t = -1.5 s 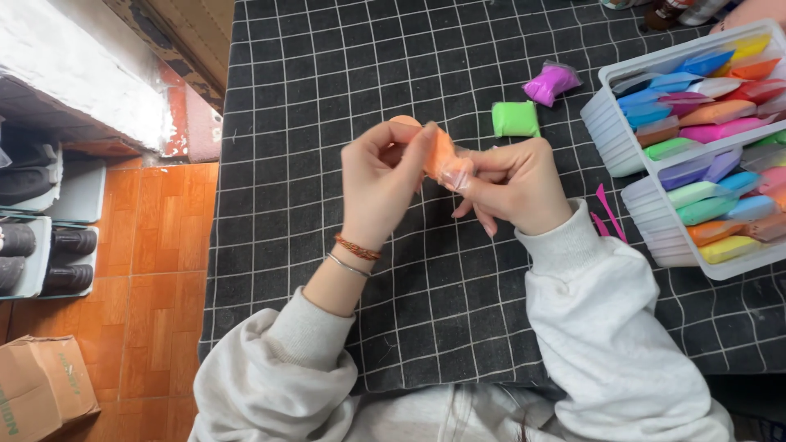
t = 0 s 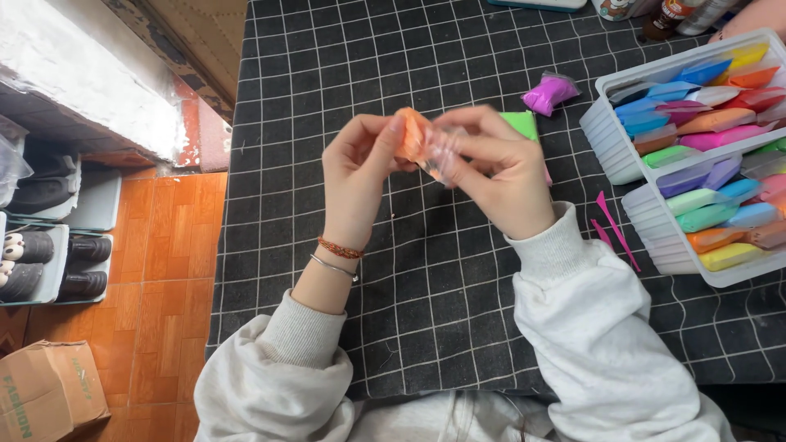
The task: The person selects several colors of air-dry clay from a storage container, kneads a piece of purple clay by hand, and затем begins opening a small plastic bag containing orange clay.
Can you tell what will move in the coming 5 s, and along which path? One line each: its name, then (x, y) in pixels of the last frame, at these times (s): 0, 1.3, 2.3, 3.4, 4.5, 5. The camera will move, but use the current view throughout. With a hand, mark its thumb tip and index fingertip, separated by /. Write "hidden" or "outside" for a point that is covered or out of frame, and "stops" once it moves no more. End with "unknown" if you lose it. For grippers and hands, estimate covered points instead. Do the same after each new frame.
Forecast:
small plastic bag of orange clay: (424, 145) (431, 136) (434, 137) (440, 144) stops
left hand: (400, 119)/(406, 125) (448, 149)/(433, 114) (445, 148)/(434, 126) (422, 128)/(438, 127) (421, 128)/(436, 117) (423, 129)/(436, 116)
right hand: (430, 153)/(423, 139) (457, 136)/(453, 131) (464, 135)/(463, 139) (471, 131)/(475, 134) stops

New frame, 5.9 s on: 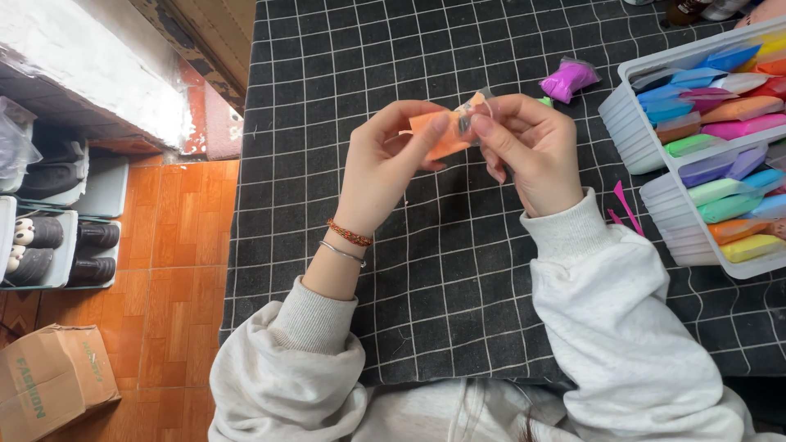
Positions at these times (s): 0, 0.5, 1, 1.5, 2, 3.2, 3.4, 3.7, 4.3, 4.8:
small plastic bag of orange clay: (451, 129) (447, 115) (428, 133) (426, 116) (430, 132) (452, 147) (453, 143) (442, 134) (433, 147) (440, 148)
left hand: (447, 118)/(447, 108) (436, 128)/(419, 89) (437, 136)/(434, 115) (429, 127)/(417, 90) (431, 133)/(440, 106) (446, 159)/(454, 137) (446, 157)/(455, 137) (434, 131)/(443, 114) (438, 150)/(437, 136) (431, 142)/(441, 128)
right hand: (475, 118)/(474, 112) (469, 118)/(473, 121) (445, 136)/(447, 135) (441, 136)/(436, 130) (463, 125)/(454, 138) (469, 125)/(470, 123) (473, 119)/(469, 117) (485, 116)/(488, 77) (451, 139)/(445, 125) (451, 134)/(449, 125)

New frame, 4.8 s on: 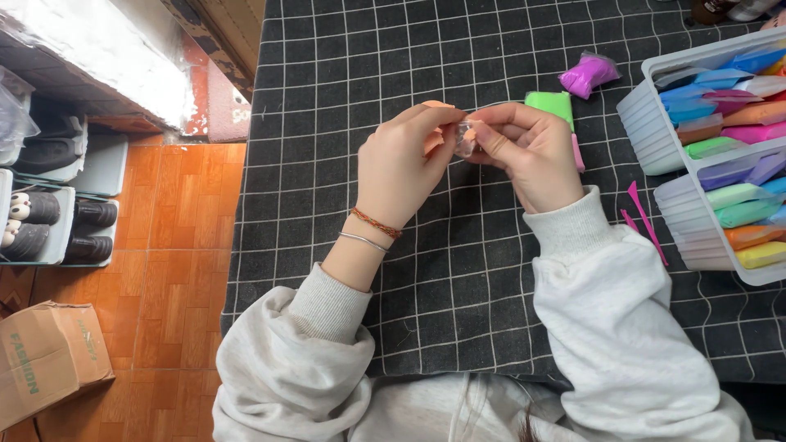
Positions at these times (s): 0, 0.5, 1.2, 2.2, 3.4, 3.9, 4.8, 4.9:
small plastic bag of orange clay: (459, 139) (451, 148) (433, 126) (464, 139) (448, 143) (422, 115) (464, 129) (465, 130)
left hand: (450, 131)/(462, 118) (457, 122)/(462, 137) (425, 94)/(438, 110) (465, 114)/(464, 130) (453, 123)/(455, 125) (418, 81)/(432, 93) (467, 129)/(441, 142) (470, 133)/(443, 136)
right hand: (472, 124)/(469, 115) (462, 142)/(466, 122) (455, 120)/(458, 110) (485, 98)/(467, 121) (497, 94)/(491, 110) (437, 134)/(432, 127) (479, 106)/(486, 114) (483, 100)/(496, 112)

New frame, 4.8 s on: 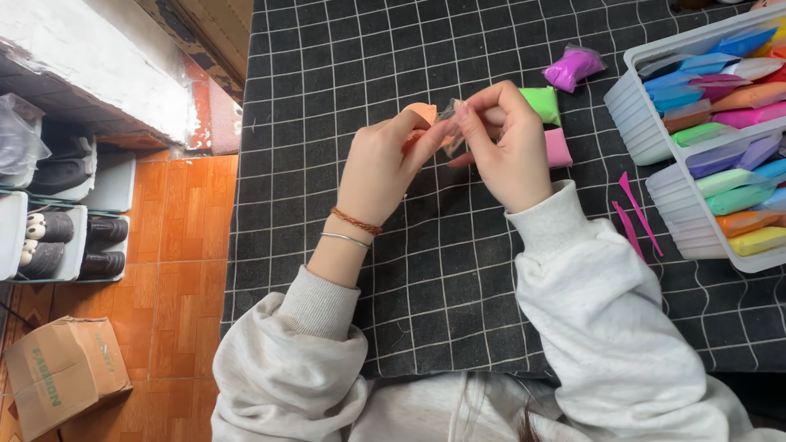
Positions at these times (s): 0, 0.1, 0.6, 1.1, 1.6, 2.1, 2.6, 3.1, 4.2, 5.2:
small plastic bag of orange clay: (445, 130) (446, 131) (462, 123) (445, 129) (445, 127) (451, 119) (441, 117) (449, 131) (384, 85) (417, 110)
left hand: (447, 130)/(423, 144) (450, 134)/(425, 139) (446, 124)/(434, 129) (442, 115)/(453, 132) (451, 127)/(456, 128) (435, 101)/(443, 118) (427, 101)/(433, 113) (434, 116)/(444, 125) (384, 90)/(397, 95) (424, 93)/(433, 95)
right hand: (457, 107)/(465, 114) (461, 101)/(475, 111) (501, 79)/(512, 95) (478, 91)/(479, 91) (468, 105)/(484, 53) (432, 128)/(451, 114) (430, 125)/(442, 111) (437, 122)/(450, 128) (454, 108)/(438, 93) (433, 128)/(441, 111)

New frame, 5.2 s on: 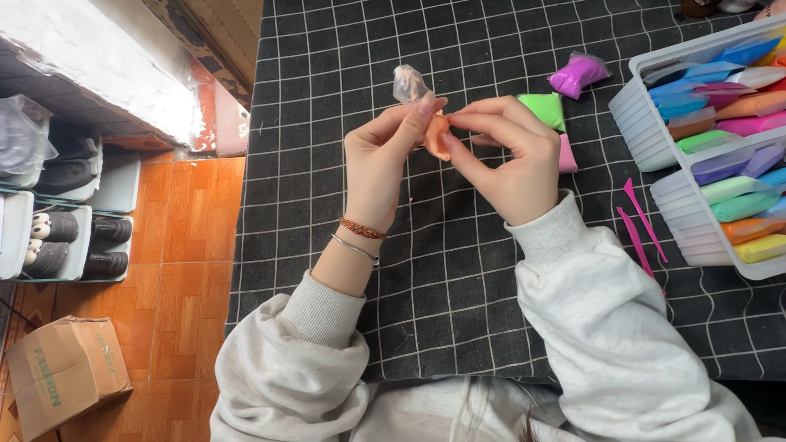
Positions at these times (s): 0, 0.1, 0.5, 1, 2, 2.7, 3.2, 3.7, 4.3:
small plastic bag of orange clay: (426, 117) (429, 120) (432, 123) (434, 123) (461, 126) (428, 147) (435, 138) (454, 127) (439, 135)
left hand: (434, 100)/(442, 102) (437, 100)/(445, 102) (435, 99)/(445, 105) (421, 100)/(435, 117) (459, 131)/(459, 129) (413, 109)/(428, 115) (422, 105)/(426, 100) (456, 130)/(444, 117) (430, 147)/(428, 149)
right hand: (442, 135)/(450, 118) (442, 135)/(448, 117) (429, 149)/(438, 120) (440, 128)/(439, 105) (437, 157)/(442, 133) (428, 143)/(421, 131) (444, 135)/(440, 128) (460, 122)/(458, 104) (448, 135)/(443, 126)

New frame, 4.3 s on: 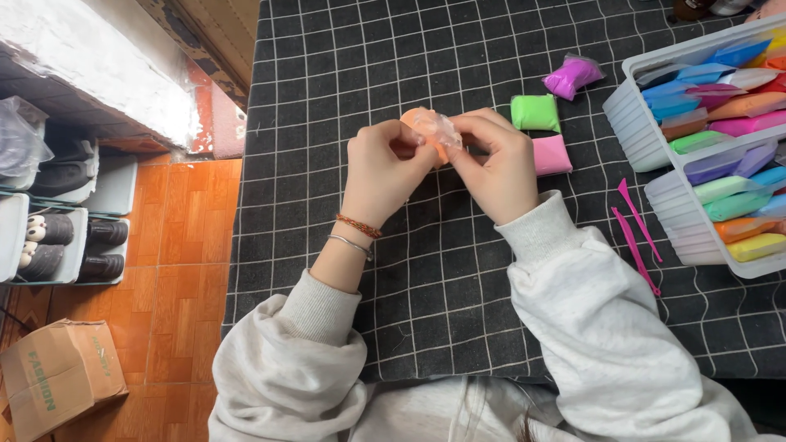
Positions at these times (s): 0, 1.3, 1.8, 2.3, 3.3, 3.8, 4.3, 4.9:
small plastic bag of orange clay: (436, 136) (434, 148) (435, 150) (437, 149) (433, 132) (429, 132) (351, 113) (395, 121)
small pinch of orange clay: hidden hidden hidden hidden (440, 154) (440, 168) (467, 114) (423, 120)
left hand: (427, 148)/(425, 150) (428, 117)/(429, 130) (430, 120)/(429, 129) (429, 122)/(429, 131) (418, 112)/(416, 119) (425, 115)/(424, 123) (324, 81)/(337, 95) (397, 99)/(401, 102)
right hand: (445, 136)/(440, 128) (443, 137)/(442, 132) (441, 150)/(444, 142) (439, 162)/(441, 146) (428, 163)/(426, 137) (423, 180)/(421, 154) (464, 118)/(463, 115) (430, 142)/(416, 125)

